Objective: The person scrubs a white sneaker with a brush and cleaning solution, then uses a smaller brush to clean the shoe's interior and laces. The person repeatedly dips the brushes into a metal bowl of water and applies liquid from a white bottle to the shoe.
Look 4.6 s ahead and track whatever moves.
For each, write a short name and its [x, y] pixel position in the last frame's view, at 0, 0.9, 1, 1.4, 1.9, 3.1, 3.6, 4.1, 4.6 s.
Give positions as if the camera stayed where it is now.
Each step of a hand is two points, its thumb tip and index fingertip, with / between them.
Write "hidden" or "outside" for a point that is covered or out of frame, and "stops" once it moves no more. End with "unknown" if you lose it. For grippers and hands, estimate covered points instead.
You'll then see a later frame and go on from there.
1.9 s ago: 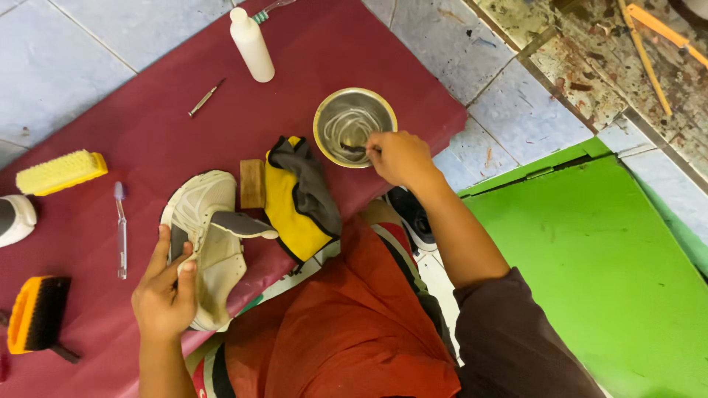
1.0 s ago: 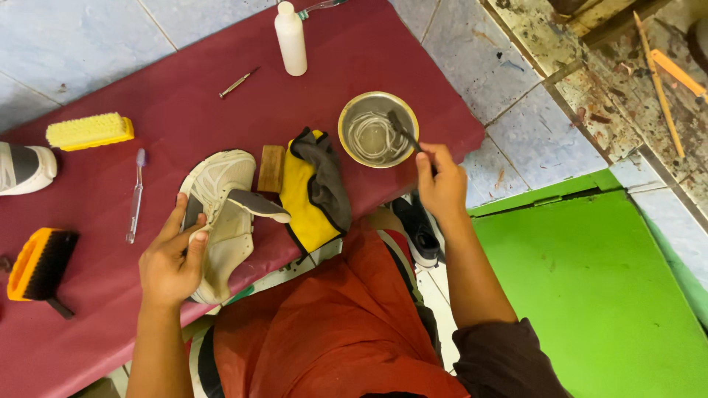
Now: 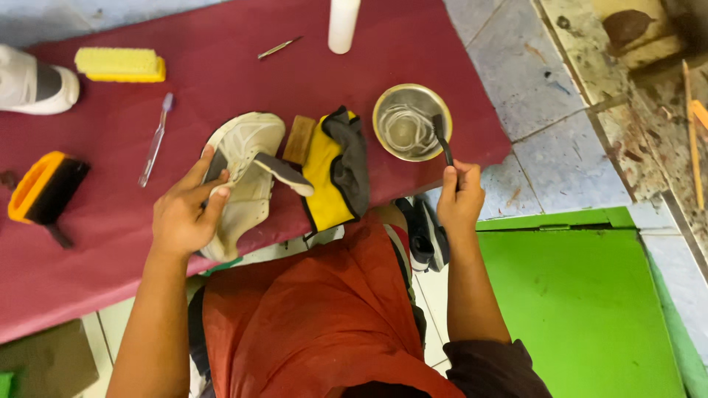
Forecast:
white unlaced sneaker: [241, 182] [227, 184] [227, 185] [230, 184] [234, 184] [225, 184] [236, 180] stops
small black brush: [445, 144] [247, 222] [243, 229] [256, 216] [247, 231] [251, 214] [255, 204] [258, 195] [247, 219]
right hand: [453, 175]/[453, 171] [275, 240]/[272, 233] [267, 248]/[265, 241] [271, 228]/[270, 226] [269, 243]/[266, 238] [277, 225]/[273, 220] [246, 226]/[262, 221] [260, 196]/[276, 196] [237, 232]/[247, 227]

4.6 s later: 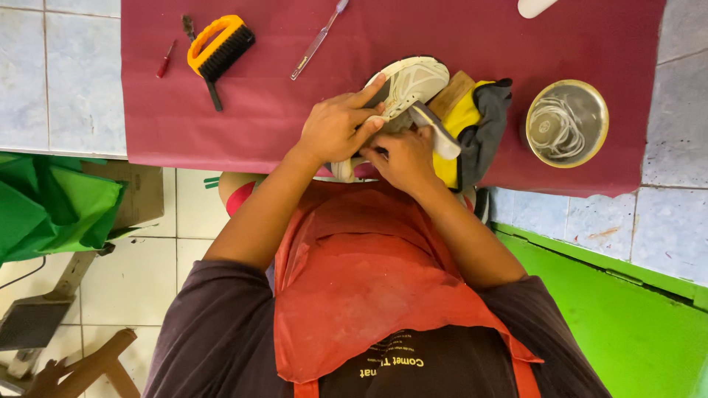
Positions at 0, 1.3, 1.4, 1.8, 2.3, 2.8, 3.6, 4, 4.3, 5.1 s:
small black brush: [376, 149] [397, 125] [399, 123] [393, 132] [385, 146] [366, 157] [386, 146] [378, 139] [379, 145] [367, 144]
right hand: [364, 157]/[372, 156] [369, 151]/[379, 154] [406, 124]/[417, 130] [384, 136]/[398, 142] [392, 145]/[402, 153] [376, 162]/[382, 166] [399, 145]/[411, 159] [380, 146]/[389, 155] [388, 144]/[400, 156] [372, 148]/[382, 158]

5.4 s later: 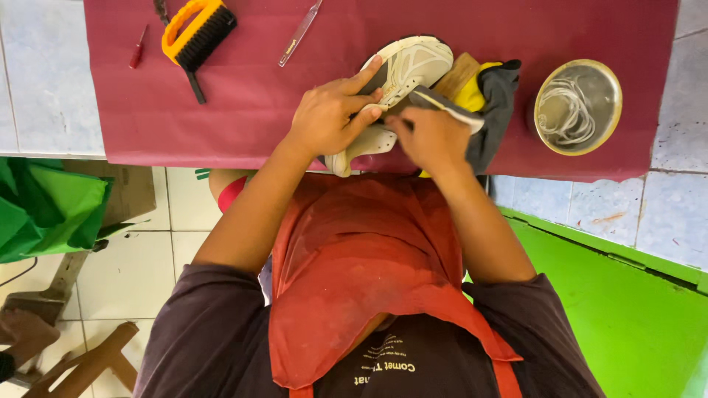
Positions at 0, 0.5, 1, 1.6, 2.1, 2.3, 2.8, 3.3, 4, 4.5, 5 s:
white unlaced sneaker: [393, 97] [392, 98] [392, 99] [377, 88] [376, 84] [379, 86] [377, 92] [376, 93] [385, 90] [391, 92] [384, 96]
small black brush: [387, 124] [380, 133] [388, 127] [429, 147] [506, 61] [489, 42] [466, 43] stops
yellow and gray cloth: [489, 108] [489, 108] [489, 108] [489, 108] [489, 108] [489, 108] [468, 132] [474, 165] [428, 155] [430, 148] [441, 181]
left hand: [379, 115]/[381, 110] [380, 118]/[381, 110] [380, 118]/[378, 115] [366, 97]/[371, 86] [363, 95]/[367, 85] [367, 99]/[368, 87] [368, 103]/[370, 90] [369, 106]/[370, 94] [386, 119]/[380, 104] [384, 111]/[381, 96] [376, 109]/[378, 98]
right hand: [388, 122]/[405, 139] [390, 134]/[404, 155] [394, 128]/[410, 148] [443, 152]/[434, 171] [492, 92]/[487, 88] [505, 48]/[526, 30] [480, 133]/[525, 113] [506, 182]/[506, 188] [382, 104]/[385, 84] [365, 158]/[357, 148] [448, 168]/[454, 163]

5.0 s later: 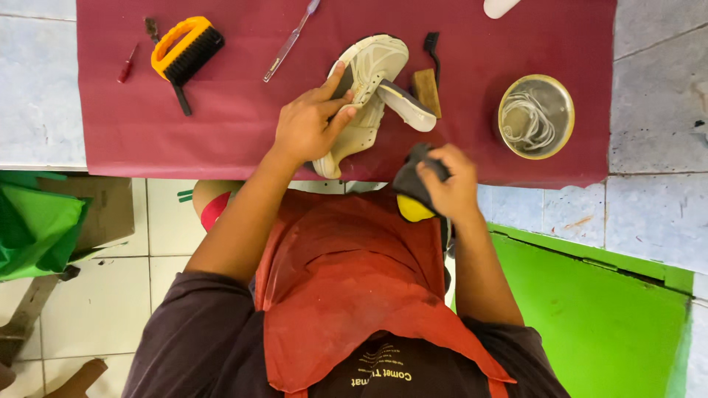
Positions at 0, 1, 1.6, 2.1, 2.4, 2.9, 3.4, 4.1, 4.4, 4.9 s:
white unlaced sneaker: [361, 104] [332, 96] [321, 91] [324, 110] [313, 80] [346, 104] [369, 116] [358, 115] stops
small black brush: [435, 57] [521, 42] [425, 117] [417, 76] [533, 112] [550, 118] [538, 134] [580, 122] [546, 126] [567, 142]
yellow and gray cloth: [418, 185] [463, 141] stops
left hand: [353, 114]/[355, 107] [322, 127]/[293, 71] [353, 130]/[287, 113] [332, 156]/[341, 89] [328, 108]/[311, 64] [339, 135]/[341, 82] [359, 149]/[362, 97] [349, 144]/[353, 94] stops
right hand: [422, 170]/[428, 166] [510, 53]/[506, 60] [383, 150]/[404, 141] [385, 141]/[410, 109] [522, 136]/[515, 136] [550, 147]/[548, 128] [538, 148]/[521, 143] [570, 140]/[566, 135] [544, 145]/[538, 143] [557, 166]/[559, 162]

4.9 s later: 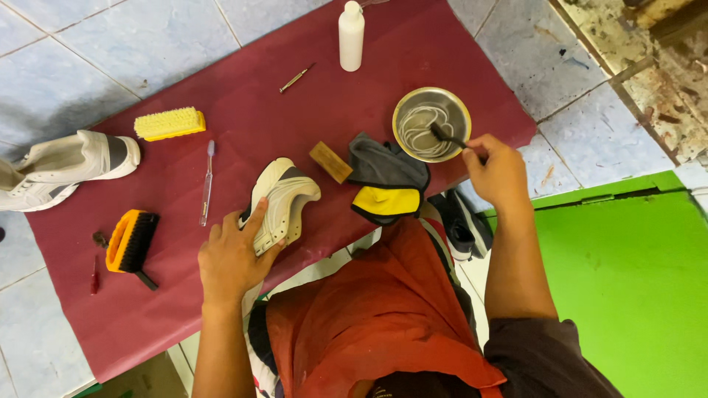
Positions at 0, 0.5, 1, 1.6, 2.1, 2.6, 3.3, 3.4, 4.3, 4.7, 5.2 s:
white unlaced sneaker: [273, 219] [281, 216] [276, 213] [258, 219] [264, 216] [264, 221] stops
small black brush: [454, 140] [438, 119] [452, 124] [449, 148] [452, 153] [334, 223] [294, 230] [293, 232] [299, 233] [303, 210] [310, 212]
left hand: [283, 249]/[266, 207] [287, 244]/[270, 204] [279, 240]/[262, 201] [270, 233]/[256, 205] [267, 239]/[255, 207] [276, 232]/[261, 210] [282, 234]/[262, 213] stops
right hand: [467, 159]/[468, 153] [455, 128]/[451, 128] [467, 141]/[466, 136] [464, 166]/[464, 161] [462, 171]/[462, 165] [357, 232]/[347, 229] [313, 236]/[312, 235] [314, 238]/[313, 237] [322, 239]/[321, 237] [320, 220]/[321, 217] [333, 225]/[330, 221]

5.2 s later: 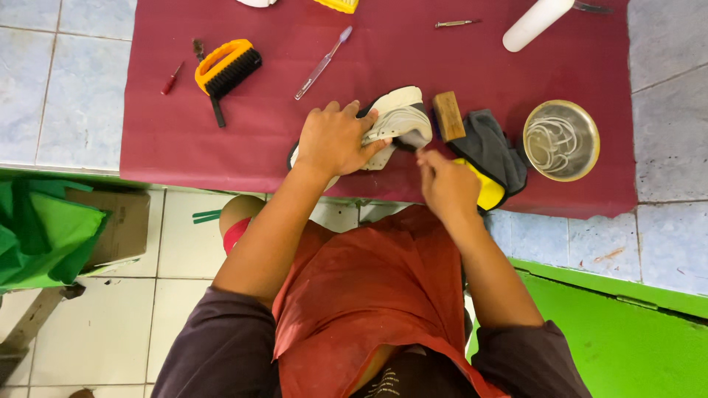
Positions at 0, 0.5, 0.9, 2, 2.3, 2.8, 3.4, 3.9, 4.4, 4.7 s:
small black brush: [412, 148] [386, 164] [406, 134] [376, 173] [392, 154] [417, 133] [417, 137] [414, 131] [383, 161] [384, 166]
right hand: [426, 173]/[422, 169] [402, 186]/[397, 182] [419, 152]/[413, 150] [380, 183]/[376, 180] [401, 176]/[396, 174] [425, 153]/[421, 148] [424, 155]/[422, 152] [426, 149]/[422, 155] [399, 177]/[394, 176] [400, 184]/[397, 183]

